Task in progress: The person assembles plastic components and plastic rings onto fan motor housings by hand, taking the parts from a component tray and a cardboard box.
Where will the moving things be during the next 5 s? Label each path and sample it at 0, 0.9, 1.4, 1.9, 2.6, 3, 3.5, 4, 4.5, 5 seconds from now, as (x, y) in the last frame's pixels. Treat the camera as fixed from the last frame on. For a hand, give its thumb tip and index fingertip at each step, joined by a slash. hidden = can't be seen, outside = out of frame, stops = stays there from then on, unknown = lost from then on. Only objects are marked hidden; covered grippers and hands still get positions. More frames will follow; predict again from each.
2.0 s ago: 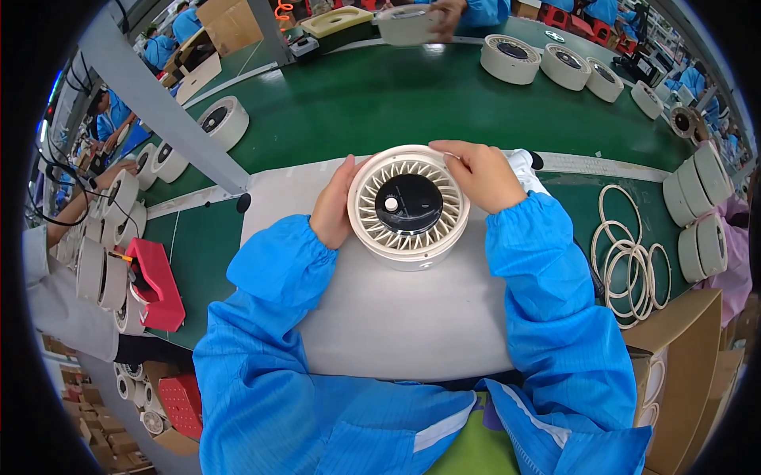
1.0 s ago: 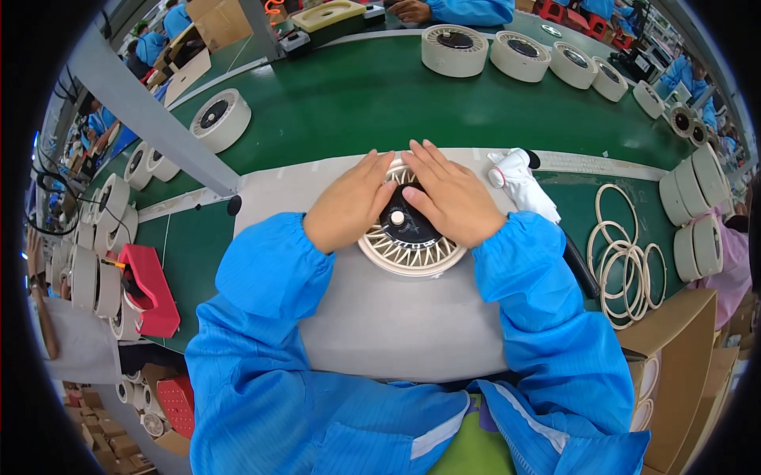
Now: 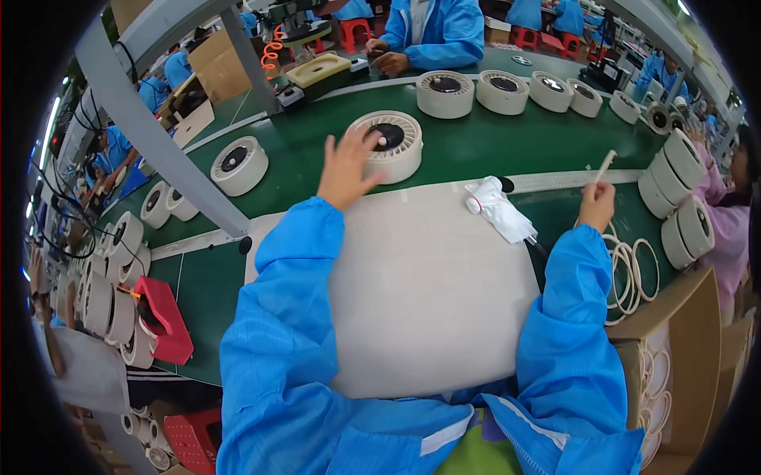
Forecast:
cream fan motor housing: (385, 145) (311, 64) stops
cream fan motor housing: (239, 165) (376, 240) (386, 252) (394, 250) (404, 249) (407, 251) (381, 152) (388, 141) stops
cream fan motor housing: hidden hidden (214, 183) (214, 183) (214, 183) (214, 183) (214, 183) (230, 169) (292, 168) (388, 252)
cream plastic ring: (385, 137) (377, 98) stops
cream plastic ring: (602, 175) (470, 188) (393, 249) (400, 246) (406, 248) (407, 249) (381, 146) (388, 131) stops
cream plastic ring: hidden hidden (583, 245) (583, 245) (583, 245) (583, 245) (590, 241) (605, 195) (544, 171) (406, 239)
left hand: (382, 173)/(378, 138) (366, 294)/(382, 262) (343, 219)/(356, 209) (367, 223)/(368, 206) (378, 234)/(373, 211) (383, 268)/(360, 223) (384, 197)/(387, 165) (261, 173)/(240, 154) (304, 207)/(296, 164) (339, 233)/(349, 215)
right hand: (587, 184)/(589, 186) (501, 178)/(490, 169) (435, 222)/(428, 203) (411, 215)/(403, 193) (407, 222)/(400, 199) (463, 157)/(466, 129) (565, 227)/(576, 228) (616, 188)/(611, 189) (586, 183)/(581, 179) (450, 210)/(444, 200)

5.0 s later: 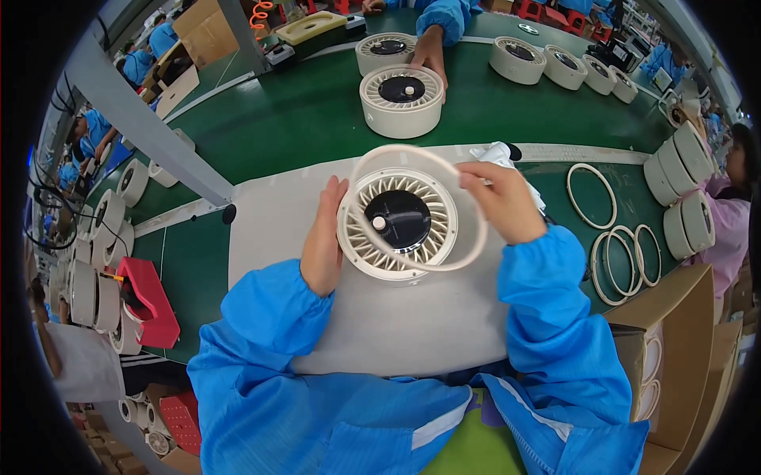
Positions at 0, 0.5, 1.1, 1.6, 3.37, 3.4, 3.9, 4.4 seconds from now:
cream fan motor housing: (398, 222) (401, 221) (402, 219) (414, 214) (397, 235) (396, 236) (420, 220) (358, 97)
cream plastic ring: (419, 208) (404, 219) (406, 216) (414, 216) (405, 228) (405, 228) (417, 217) (357, 89)
mallet with white cloth-wrapped head: (526, 190) (526, 190) (526, 190) (526, 190) (397, 121) (388, 124) (509, 166) (525, 195)
left hand: (338, 199)/(348, 178) (345, 182)/(360, 174) (381, 194)/(380, 170) (379, 166)/(372, 135) (411, 257)/(415, 215) (416, 269)/(425, 231) (400, 277)/(420, 250) (351, 125)/(351, 95)
right hand: (463, 177)/(455, 166) (436, 176)/(425, 162) (421, 183)/(414, 157) (429, 172)/(433, 127) (398, 97)/(430, 94) (385, 99)/(417, 93) (484, 161)/(495, 134) (574, 186)/(580, 191)

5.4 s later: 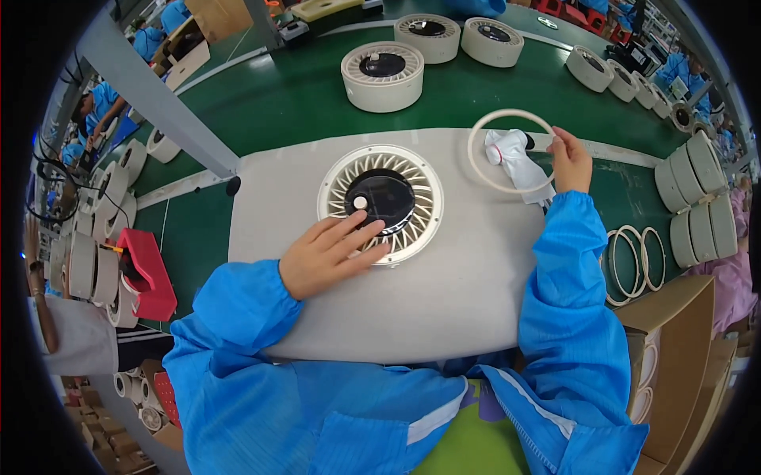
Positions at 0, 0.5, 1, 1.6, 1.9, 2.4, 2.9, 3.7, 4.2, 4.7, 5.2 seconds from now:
cream fan motor housing: (380, 204) (398, 212) (398, 212) (397, 215) (407, 213) (382, 95) (385, 80) (385, 80) (385, 80) (385, 80) hidden
cream plastic ring: (514, 151) (399, 204) (398, 207) (397, 213) (408, 209) (379, 86) (383, 70) (383, 70) (383, 70) (383, 70) hidden
cream plastic ring: (623, 266) (623, 266) (623, 266) (623, 266) (623, 266) (623, 261) (581, 169) (569, 106) (378, 218) (377, 221) (376, 228)
pair of cream plastic rings: (630, 260) (630, 260) (630, 260) (630, 260) (630, 260) (631, 261) (577, 183) (556, 176) stops
left hand: (356, 264)/(382, 237) (324, 176)/(364, 174) (354, 193)/(359, 168) (375, 174)/(373, 134) (374, 227)/(340, 159) (373, 141)/(383, 104) (407, 135)/(413, 95) (429, 365)/(436, 304) (406, 347)/(379, 312) (384, 293)/(338, 288) (255, 286)/(219, 303)
right hand: (554, 136)/(553, 126) (444, 160)/(438, 150) (424, 172)/(421, 151) (398, 181)/(395, 134) (519, 115)/(525, 86) (590, 232)/(614, 220) (583, 179)/(600, 165) (605, 119)/(612, 101) (422, 185)/(407, 180) (417, 191)/(403, 187) (414, 198)/(400, 195)

